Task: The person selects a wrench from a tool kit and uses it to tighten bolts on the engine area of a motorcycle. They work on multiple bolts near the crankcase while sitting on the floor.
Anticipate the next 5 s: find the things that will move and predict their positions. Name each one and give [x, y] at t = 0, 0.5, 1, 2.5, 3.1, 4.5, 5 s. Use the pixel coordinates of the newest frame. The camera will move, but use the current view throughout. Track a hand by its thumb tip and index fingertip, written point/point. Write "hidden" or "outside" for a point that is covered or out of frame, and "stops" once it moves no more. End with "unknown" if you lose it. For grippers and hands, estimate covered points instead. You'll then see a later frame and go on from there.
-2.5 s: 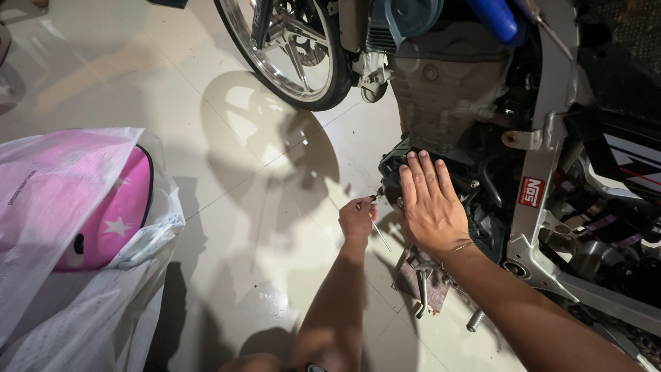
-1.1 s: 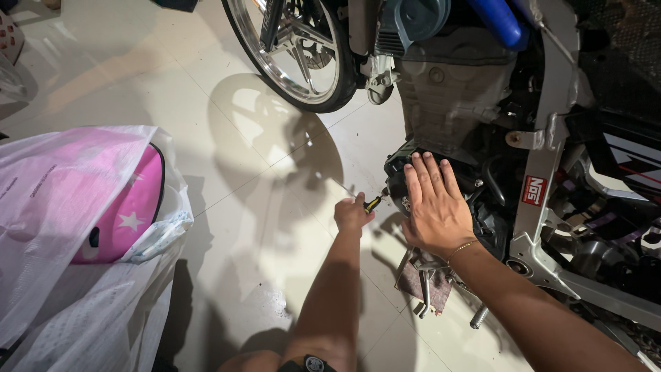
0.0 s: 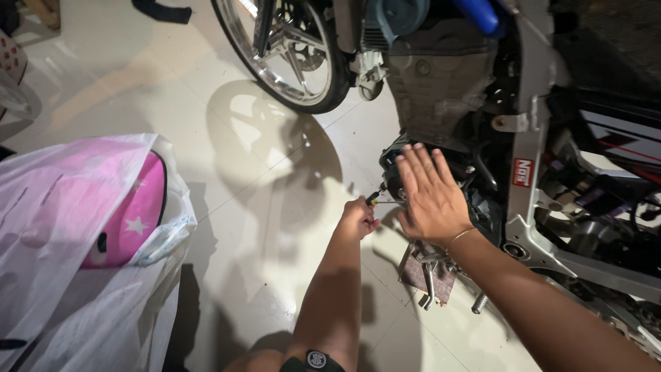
yellow and black T-handle wrench: [372, 198] [343, 202] [346, 194] [352, 211] [356, 213] [359, 210] [361, 209]
small metal bolt: [383, 186] [385, 178] [385, 178] [393, 178] [385, 178] [402, 179] [402, 182]
left hand: [363, 198]/[372, 207] [328, 201]/[342, 207] [340, 200]/[342, 201] [345, 207]/[350, 209] [336, 203]/[338, 229] [365, 215]/[357, 213] [346, 202]/[353, 218]
right hand: [401, 211]/[402, 152] [369, 241]/[365, 240] [354, 186]/[345, 191] [355, 204]/[345, 202] [345, 224]/[348, 227] [361, 219]/[344, 218] [353, 211]/[347, 227]

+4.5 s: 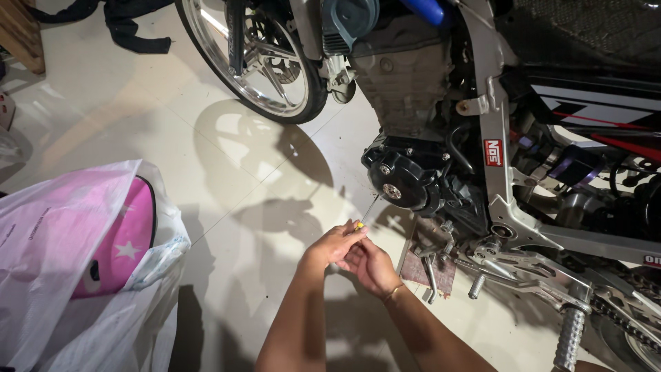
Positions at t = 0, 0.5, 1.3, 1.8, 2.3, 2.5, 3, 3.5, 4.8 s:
yellow and black T-handle wrench: [360, 223] [364, 222] [362, 230] [363, 232] [357, 239] [354, 239] [349, 234] [350, 231] [359, 240]
small metal bolt: [378, 195] [381, 196] [365, 211] [364, 215] [356, 229] [350, 225] [356, 216] [365, 214] [362, 220]
left hand: [366, 228]/[361, 226] [348, 217]/[358, 231] [361, 241]/[354, 237] [356, 235]/[358, 231] [351, 249]/[360, 246] [360, 246]/[363, 249] [337, 227]/[350, 247] [332, 228]/[342, 249] [358, 256]/[353, 241]
right hand: [363, 233]/[346, 233] [354, 225]/[352, 241] [353, 243]/[360, 245] [368, 247]/[369, 251] [354, 237]/[355, 251] [360, 238]/[350, 246] [358, 247]/[356, 243] [346, 244]/[334, 230] [389, 226]/[369, 239]

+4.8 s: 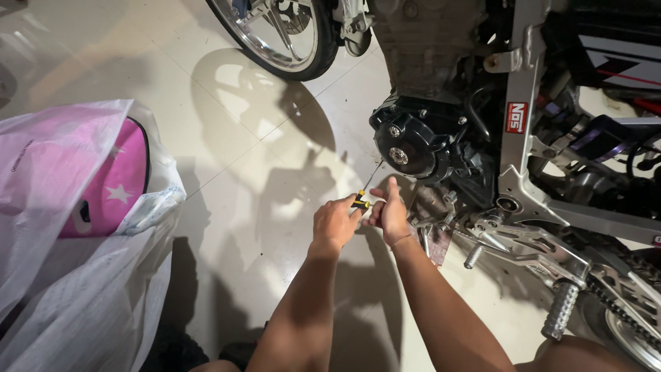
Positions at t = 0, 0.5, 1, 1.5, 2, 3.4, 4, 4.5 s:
yellow and black T-handle wrench: [362, 194] [362, 188] [357, 190] [358, 191] [365, 193] [369, 183] [373, 175] [369, 183]
small metal bolt: [382, 160] [385, 158] [382, 159] [382, 159] [388, 159] [390, 144] [397, 143] [390, 149]
left hand: [361, 209]/[356, 194] [364, 193]/[359, 205] [340, 190]/[352, 209] [342, 186]/[348, 210] [360, 205]/[364, 197] [357, 186]/[361, 203] [345, 184]/[346, 185] [364, 205]/[359, 187]
right hand: [394, 181]/[370, 194] [377, 198]/[361, 204] [363, 205]/[350, 202] [353, 202]/[345, 199] [369, 188]/[368, 183] [368, 188]/[358, 179] [354, 183]/[370, 187] [360, 188]/[369, 192]

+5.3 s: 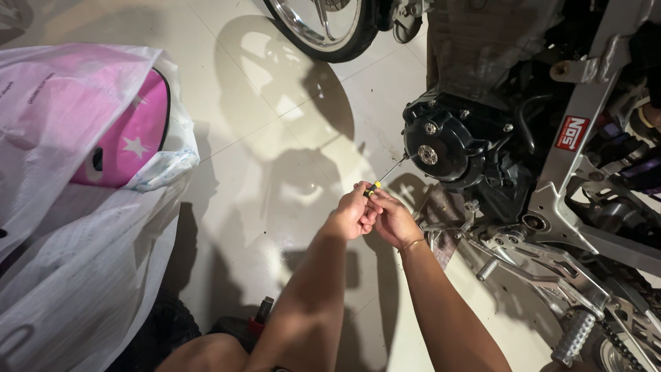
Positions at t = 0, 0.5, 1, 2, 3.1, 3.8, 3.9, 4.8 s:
yellow and black T-handle wrench: [376, 186] [377, 186] [365, 184] [359, 189] [370, 189] [370, 196] [369, 195] [358, 198]
small metal bolt: [406, 156] [406, 158] [409, 165] [408, 163] [398, 165] [399, 167] [398, 166] [390, 173]
left hand: [362, 184]/[375, 209] [374, 204]/[371, 186] [367, 184]/[371, 199] [362, 190]/[366, 203] [370, 197]/[369, 203] [368, 209]/[361, 197] [368, 210]/[359, 195] [342, 197]/[339, 202]
right hand: [376, 198]/[373, 198] [374, 188]/[381, 185] [409, 186]/[398, 188] [411, 166]/[400, 166] [391, 183]/[381, 181] [388, 180]/[381, 180] [387, 179]/[380, 180] [353, 207]/[348, 204]

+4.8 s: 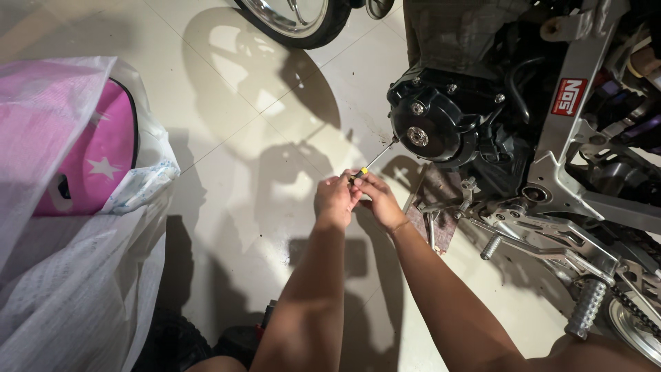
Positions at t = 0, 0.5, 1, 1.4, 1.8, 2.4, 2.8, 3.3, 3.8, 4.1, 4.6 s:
left hand: [346, 172]/[345, 177] [348, 177]/[355, 186] [361, 196]/[355, 179] [346, 174]/[360, 195] [345, 169]/[358, 187] [344, 172]/[360, 200] [374, 192]/[363, 177] [346, 172]/[336, 175] [362, 194]/[350, 174] [371, 204]/[361, 173] [358, 174]/[349, 172]
right hand: [359, 180]/[354, 177] [358, 178]/[369, 180] [367, 171]/[364, 188] [372, 182]/[358, 178] [369, 184]/[353, 170] [360, 181]/[356, 187] [367, 175]/[364, 180] [368, 177]/[358, 174] [363, 174]/[362, 180] [360, 174]/[357, 183] [362, 175]/[357, 182]

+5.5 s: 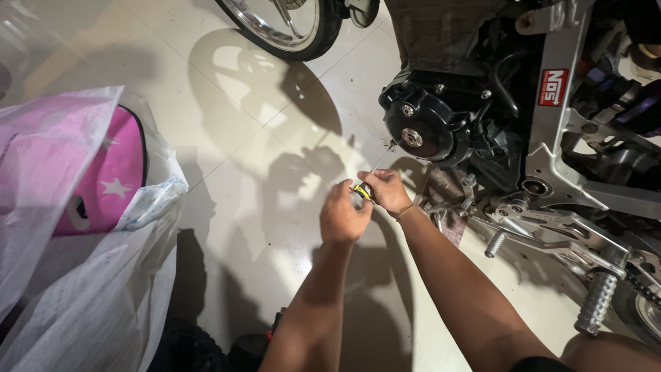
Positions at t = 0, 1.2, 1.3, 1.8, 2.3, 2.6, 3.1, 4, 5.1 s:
yellow and black T-handle wrench: [365, 184] [359, 182] [359, 184] [355, 178] [341, 198] [333, 223] [316, 214] hidden hidden
small metal bolt: [393, 144] [390, 144] [390, 143] [382, 148] [374, 163] [370, 185] hidden hidden hidden
left hand: [365, 203]/[349, 178] [343, 190]/[337, 184] [354, 198]/[343, 176] [350, 179]/[355, 181] [334, 199]/[338, 200] [327, 221]/[332, 225] [305, 209]/[316, 210] unknown
right hand: [362, 174]/[361, 183] [358, 177]/[356, 184] [358, 176]/[355, 184] [385, 153]/[377, 155] [379, 158]/[375, 157] [374, 185]/[371, 184] [414, 174]/[421, 148] unknown

